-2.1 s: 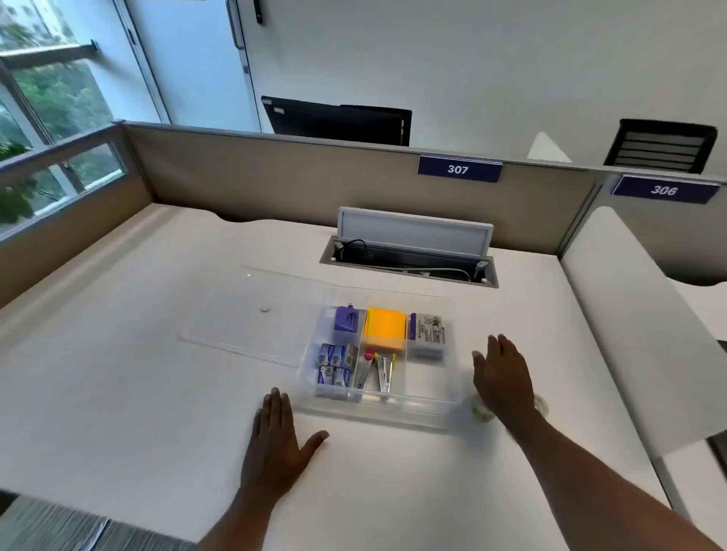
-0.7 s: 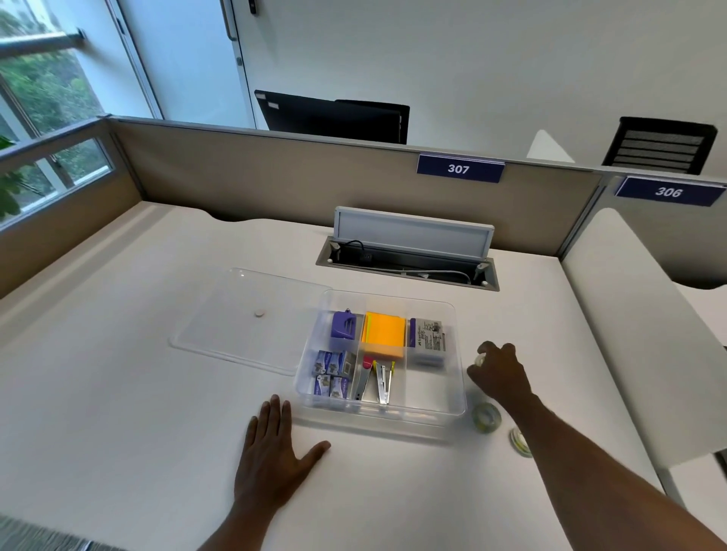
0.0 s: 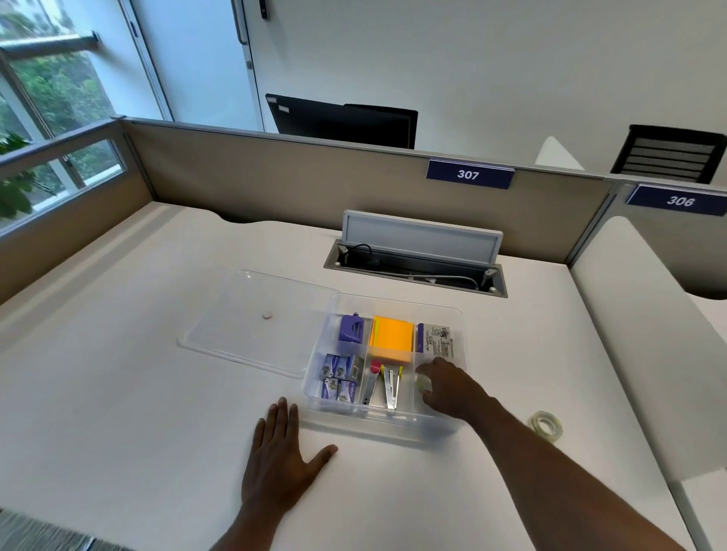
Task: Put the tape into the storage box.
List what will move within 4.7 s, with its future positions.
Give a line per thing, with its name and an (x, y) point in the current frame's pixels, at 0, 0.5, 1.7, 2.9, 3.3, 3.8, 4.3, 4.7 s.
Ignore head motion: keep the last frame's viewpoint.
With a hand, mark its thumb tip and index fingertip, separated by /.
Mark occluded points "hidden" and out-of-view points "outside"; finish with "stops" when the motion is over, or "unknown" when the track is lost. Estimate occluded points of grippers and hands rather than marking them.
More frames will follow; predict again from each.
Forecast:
small clear tape roll: hidden hidden (485, 368) (425, 403) stops
small clear tape roll: (546, 426) (546, 426) (546, 426) (546, 426) (514, 395) (476, 359) (438, 382) (437, 376)
right hand: (422, 392)/(418, 370) (418, 376)/(421, 365) (478, 377)/(483, 357) (506, 362)/(506, 360) (534, 424)/(544, 421) (472, 364)/(470, 348) (435, 389)/(427, 371) (438, 378)/(431, 363)

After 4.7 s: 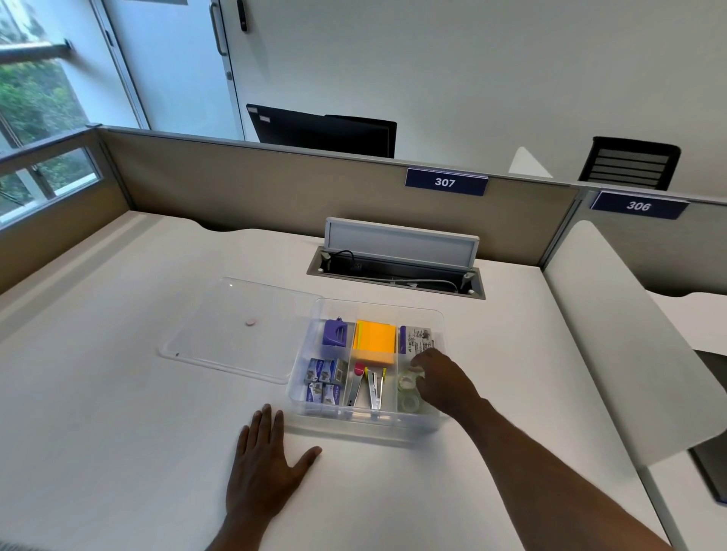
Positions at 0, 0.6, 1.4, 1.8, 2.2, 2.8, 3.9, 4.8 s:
small clear tape roll: (510, 445) (512, 446) (457, 360) (421, 392) (419, 392) (426, 399) hidden hidden
right hand: (421, 377)/(414, 363) (505, 420)/(517, 420) (457, 370)/(454, 349) (428, 404)/(412, 382) (430, 399)/(409, 382) (423, 377)/(421, 367) (412, 379)/(413, 362) (405, 382)/(412, 366)

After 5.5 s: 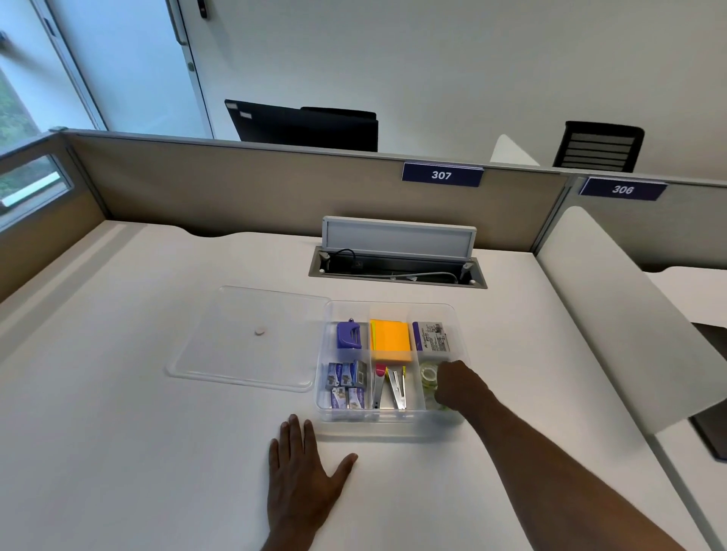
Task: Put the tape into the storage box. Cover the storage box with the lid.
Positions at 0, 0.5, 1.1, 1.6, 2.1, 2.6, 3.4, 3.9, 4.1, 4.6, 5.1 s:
clear plastic lid: (253, 337) (253, 337) (253, 337) (253, 337) (253, 337) (253, 337) (257, 339) (259, 340) (256, 342) (223, 281) (264, 242)
left hand: (353, 453)/(308, 424) (352, 456)/(307, 425) (353, 455)/(307, 426) (352, 454)/(308, 427) (351, 453)/(307, 425) (303, 413)/(274, 405) (230, 365)/(223, 393) (223, 358)/(225, 374) (219, 354)/(232, 362) (178, 287)/(182, 280) (264, 247)/(266, 236)
right hand: (441, 389)/(442, 378) (439, 393)/(439, 382) (420, 396)/(435, 375) (440, 389)/(445, 383) (448, 381)/(447, 378) (394, 329)/(400, 320) (311, 282)/(311, 285) (289, 297)/(294, 292) (291, 296)/(296, 296) (259, 251)/(263, 264) (295, 177)/(295, 192)

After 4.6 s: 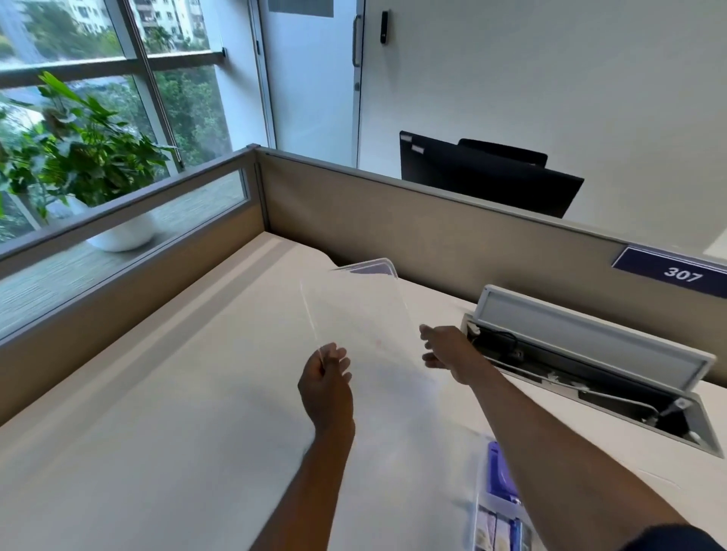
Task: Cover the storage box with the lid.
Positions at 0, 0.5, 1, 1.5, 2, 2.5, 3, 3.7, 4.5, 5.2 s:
clear plastic lid: (369, 347) (456, 341) (550, 444) (617, 545) outside outside outside outside outside outside
left hand: (332, 357)/(337, 348) (469, 371)/(467, 348) (458, 410)/(445, 424) (485, 489)/(488, 498) (481, 507)/(475, 490) (491, 510)/(474, 464) (492, 514)/(474, 465) (497, 463)/(469, 446) (494, 431)/(493, 436) (498, 429)/(492, 435)
right hand: (420, 325)/(419, 341) (512, 267)/(498, 279) (634, 407)/(616, 414) outside/(720, 529) outside outside outside (724, 541)/(722, 539) (695, 503)/(685, 491) (705, 504)/(696, 493)

